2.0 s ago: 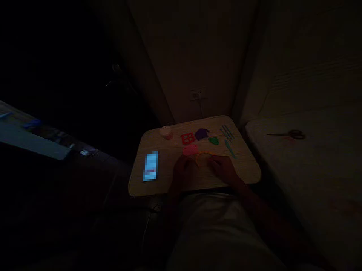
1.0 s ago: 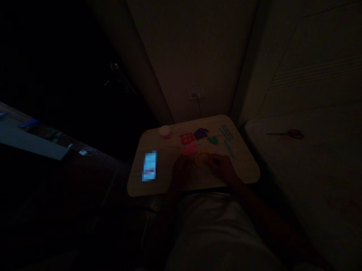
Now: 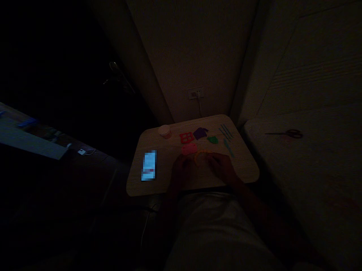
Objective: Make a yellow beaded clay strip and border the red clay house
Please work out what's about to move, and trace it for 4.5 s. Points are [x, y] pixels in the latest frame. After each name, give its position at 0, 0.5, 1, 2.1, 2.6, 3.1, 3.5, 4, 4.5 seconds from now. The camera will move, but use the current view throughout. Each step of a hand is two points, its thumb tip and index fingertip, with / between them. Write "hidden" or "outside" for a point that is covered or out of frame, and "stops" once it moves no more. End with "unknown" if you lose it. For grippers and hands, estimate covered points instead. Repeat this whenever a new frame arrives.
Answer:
left hand: [189, 162]/[192, 162] [189, 162]/[191, 162] [189, 162]/[192, 162] [198, 164]/[199, 162] [197, 165]/[199, 162] [197, 164]/[198, 163] [197, 165]/[198, 164] [197, 166]/[199, 164] [188, 157]/[191, 157]
right hand: [208, 157]/[205, 161] [207, 158]/[204, 154] [209, 156]/[206, 160] [205, 161]/[201, 160] [201, 166]/[199, 162] stops

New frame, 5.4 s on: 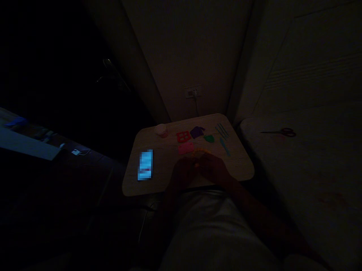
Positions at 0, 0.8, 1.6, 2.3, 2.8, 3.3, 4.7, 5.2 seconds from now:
small yellow clay piece: [197, 165] [199, 166] [197, 165] [190, 162] [185, 159] [185, 161] [182, 155] [180, 156]
left hand: [197, 169]/[197, 160] [196, 167]/[197, 166] [197, 166]/[197, 167] [184, 158]/[189, 155] [186, 159]/[188, 157] [187, 160]/[186, 162] [179, 155]/[182, 151] [182, 156]/[182, 159]
right hand: [198, 168]/[194, 165] [196, 169]/[196, 166] [198, 166]/[199, 169] [207, 154]/[202, 151] [205, 156]/[202, 154] [205, 155]/[200, 155] [208, 153]/[202, 150] [205, 154]/[205, 157]

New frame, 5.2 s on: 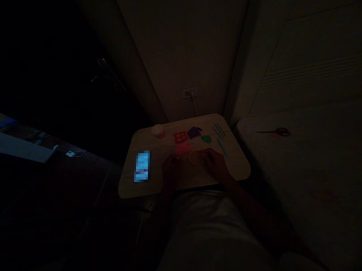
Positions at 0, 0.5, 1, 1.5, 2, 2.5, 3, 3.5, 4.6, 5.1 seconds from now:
right hand: [202, 155]/[203, 157] [201, 157]/[201, 157] [202, 156]/[197, 156] [202, 155]/[198, 158] [202, 155]/[196, 153] [199, 158]/[202, 161] [203, 155]/[198, 154] [200, 159]/[201, 159] [201, 157]/[201, 159] [200, 157]/[201, 162]

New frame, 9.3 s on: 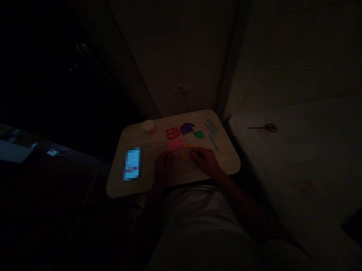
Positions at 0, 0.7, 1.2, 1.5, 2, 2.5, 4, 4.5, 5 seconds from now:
left hand: [172, 154]/[173, 158] [172, 155]/[173, 155] [172, 156]/[172, 156] [169, 158]/[172, 158] [184, 161]/[185, 158] [187, 163]/[186, 159] [176, 157]/[181, 154] [175, 155]/[179, 155] [183, 160]/[184, 154]
right hand: [192, 155]/[190, 155] [194, 154]/[189, 154] [192, 160]/[186, 157] [191, 160]/[187, 158] [188, 161]/[187, 157] [188, 160]/[186, 159] [188, 160]/[187, 157] [188, 161]/[185, 155] [186, 164]/[183, 158]

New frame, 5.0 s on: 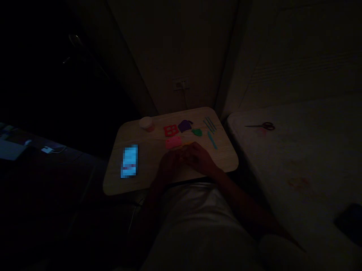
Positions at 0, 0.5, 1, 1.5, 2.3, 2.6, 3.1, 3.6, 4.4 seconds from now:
right hand: [184, 162]/[181, 155] [185, 160]/[181, 159] [192, 149]/[191, 152] [189, 151]/[193, 159] [190, 151]/[187, 149] [191, 150]/[186, 149] [186, 156]/[190, 160] [188, 154]/[187, 153] [188, 154]/[188, 156]

